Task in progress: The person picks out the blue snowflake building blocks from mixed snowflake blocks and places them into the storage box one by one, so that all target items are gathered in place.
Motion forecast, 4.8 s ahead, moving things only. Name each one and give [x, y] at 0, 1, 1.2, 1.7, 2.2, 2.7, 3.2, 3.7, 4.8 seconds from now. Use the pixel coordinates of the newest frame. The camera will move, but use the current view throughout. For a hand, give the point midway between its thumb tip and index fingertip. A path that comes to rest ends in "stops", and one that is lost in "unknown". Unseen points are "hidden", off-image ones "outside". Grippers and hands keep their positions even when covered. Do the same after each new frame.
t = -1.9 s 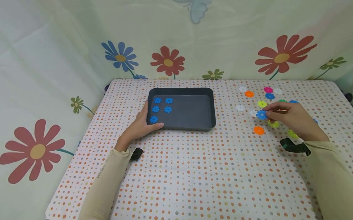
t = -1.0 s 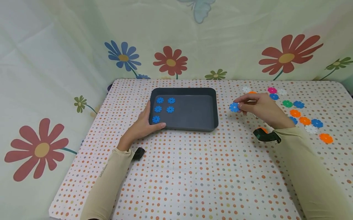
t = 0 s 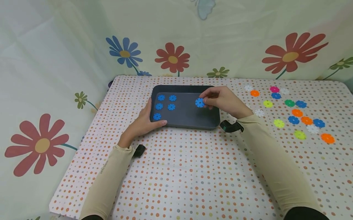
blue snowflake block: [200, 103] [183, 104] [179, 105] [173, 108] [172, 114] [172, 116] stops
right hand: [209, 100] [191, 102] [188, 102] [182, 105] [180, 110] [180, 112] [180, 113] [181, 113] [204, 98]

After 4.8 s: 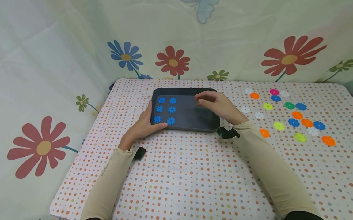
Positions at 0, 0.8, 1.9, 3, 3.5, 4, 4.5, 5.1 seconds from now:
right hand: [204, 101] [246, 98] [303, 113] unknown

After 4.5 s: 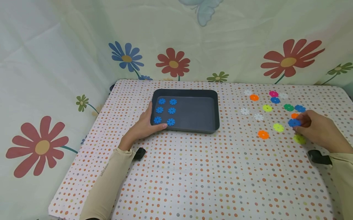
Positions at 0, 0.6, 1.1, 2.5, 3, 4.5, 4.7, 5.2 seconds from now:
blue snowflake block: [294, 123] [293, 120] [282, 115] [239, 105] [223, 101] [184, 100] stops
right hand: [308, 125] [307, 119] [294, 114] [246, 103] [232, 99] [194, 98] stops

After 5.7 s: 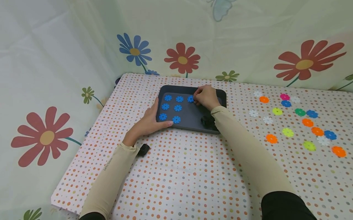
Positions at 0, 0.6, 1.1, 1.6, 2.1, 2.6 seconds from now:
right hand: [202, 98] [202, 98] [203, 98] [211, 94] [227, 90] [254, 91]

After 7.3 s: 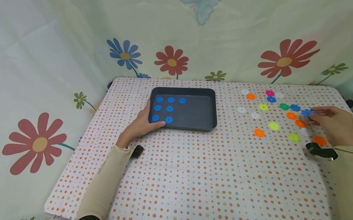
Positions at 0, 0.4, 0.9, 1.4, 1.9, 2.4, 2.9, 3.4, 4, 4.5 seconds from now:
blue snowflake block: hidden [294, 109] [280, 106] [264, 103] [248, 100] [230, 99] [217, 98] [203, 96] [188, 100] [184, 106]

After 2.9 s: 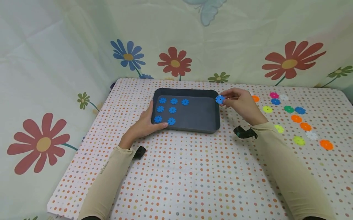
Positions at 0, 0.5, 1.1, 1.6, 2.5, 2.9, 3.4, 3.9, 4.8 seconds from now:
blue snowflake block: [220, 100] [207, 98] [191, 102] [187, 107] [185, 111] stops
right hand: [229, 98] [215, 97] [201, 100] [196, 105] [195, 109] [194, 107] [201, 101] [219, 95] [264, 86]

